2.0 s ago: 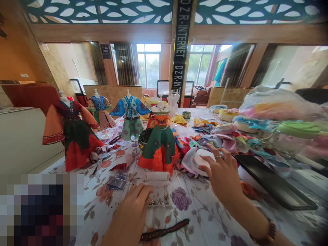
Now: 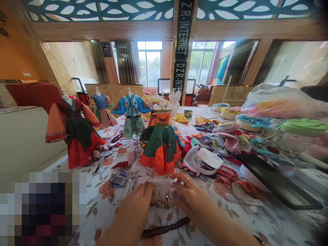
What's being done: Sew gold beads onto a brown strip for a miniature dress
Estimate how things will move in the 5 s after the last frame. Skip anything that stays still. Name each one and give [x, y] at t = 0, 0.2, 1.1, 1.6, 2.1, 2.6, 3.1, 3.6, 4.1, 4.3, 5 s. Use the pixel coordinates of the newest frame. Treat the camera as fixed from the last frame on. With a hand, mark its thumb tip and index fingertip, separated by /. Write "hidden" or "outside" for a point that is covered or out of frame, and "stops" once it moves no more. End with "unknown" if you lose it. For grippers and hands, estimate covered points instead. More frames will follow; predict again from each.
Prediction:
clear plastic bead box: [161, 197] [160, 198] [159, 202] [160, 202] [161, 203] [161, 202] [161, 202] [162, 202] [162, 202] [163, 205] [163, 205]
left hand: [142, 200]/[153, 199] [143, 196]/[153, 198] [152, 187]/[152, 202] [154, 192]/[155, 201] [145, 198]/[156, 200] [145, 195]/[153, 200] [148, 193]/[155, 199] [148, 193]/[156, 198] [153, 192]/[156, 197] [158, 194]/[157, 198] [155, 198]/[160, 197]
right hand: [172, 198]/[167, 191] [172, 199]/[168, 193] [169, 206]/[169, 206] [168, 206]/[169, 203] [169, 203]/[169, 203] [170, 199]/[170, 196] [169, 200]/[171, 197] [169, 193]/[170, 194] [169, 194]/[171, 197] [171, 189]/[169, 188] [174, 182]/[166, 184]

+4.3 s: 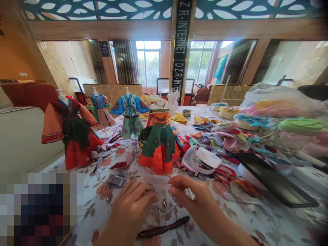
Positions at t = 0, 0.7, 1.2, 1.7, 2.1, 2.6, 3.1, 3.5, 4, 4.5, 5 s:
left hand: [156, 195]/[155, 198] [153, 199]/[158, 198] [154, 202]/[160, 198] [154, 197]/[160, 197] [160, 195]/[161, 194] [155, 210]/[159, 196] [155, 205]/[161, 195] [161, 192]/[159, 193] [158, 190]/[157, 195] [158, 189]/[158, 195] [155, 189]/[156, 197]
right hand: [169, 189]/[167, 188] [172, 182]/[164, 185] [171, 184]/[164, 186] [174, 179]/[166, 183] [174, 179]/[166, 183] [174, 177]/[167, 181] [174, 178]/[168, 181] [171, 183]/[166, 185] [170, 186]/[164, 188] [170, 188]/[164, 188] [169, 191]/[163, 188]

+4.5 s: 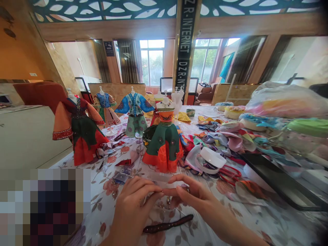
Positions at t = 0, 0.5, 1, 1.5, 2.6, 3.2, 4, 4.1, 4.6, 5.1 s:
left hand: [163, 185]/[162, 192] [160, 185]/[161, 193] [162, 185]/[159, 188] [156, 182]/[154, 183] [155, 182]/[155, 187] [166, 200]/[167, 191] [180, 208]/[181, 199] [181, 210]/[181, 199] [175, 209]/[176, 204] [175, 209]/[176, 204]
right hand: [175, 185]/[169, 185] [174, 188]/[167, 185] [174, 191]/[167, 187] [171, 200]/[162, 183] [172, 214]/[158, 182] [178, 189]/[176, 190] [182, 194]/[182, 198] [183, 195]/[182, 197] [181, 195]/[178, 204] [176, 199]/[179, 201]

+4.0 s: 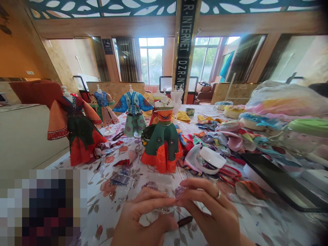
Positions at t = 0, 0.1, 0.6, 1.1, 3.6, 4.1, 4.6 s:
brown fabric strip: [182, 222] [182, 222] [182, 222] [182, 222] hidden [157, 229] [156, 228]
left hand: [179, 211]/[180, 202] [180, 214]/[180, 203] [173, 213]/[175, 207] [173, 212]/[174, 206] unknown
right hand: [182, 196]/[181, 201] [182, 197]/[181, 200] [180, 197]/[177, 207] [175, 203]/[178, 204] [184, 218]/[180, 225] stops

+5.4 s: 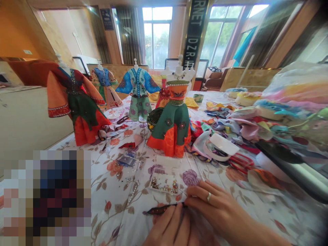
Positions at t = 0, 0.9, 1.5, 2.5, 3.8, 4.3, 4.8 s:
brown fabric strip: [165, 208] [163, 208] [164, 207] [175, 205] [173, 204] [171, 205] [175, 204]
left hand: [199, 237]/[194, 223] [188, 232]/[189, 222] [187, 225]/[189, 222] [191, 226]/[188, 224] [184, 232]/[189, 224] [184, 229]/[188, 225] [181, 225]/[188, 223]
right hand: [195, 203]/[184, 206] [190, 209]/[184, 208] [192, 195]/[186, 204] [189, 197]/[185, 203] [188, 199]/[181, 196] [189, 194]/[185, 201] [195, 193]/[194, 200]

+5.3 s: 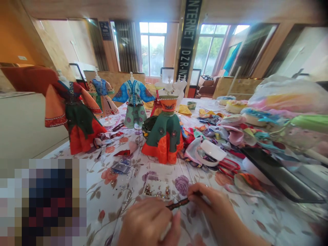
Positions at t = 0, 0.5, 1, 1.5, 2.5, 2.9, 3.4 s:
brown fabric strip: [175, 205] [169, 207] [167, 206] [161, 204] hidden hidden hidden
left hand: [173, 210]/[171, 228] [146, 218]/[151, 221] [144, 219]/[149, 219] [143, 207]/[157, 209] [176, 220]/[176, 223] [173, 225]/[180, 234] unknown
right hand: [190, 195]/[189, 201] [189, 193]/[186, 199] [191, 191]/[184, 197] [203, 192]/[191, 196] [202, 184]/[195, 189] [200, 184]/[194, 190] [212, 166]/[205, 160]

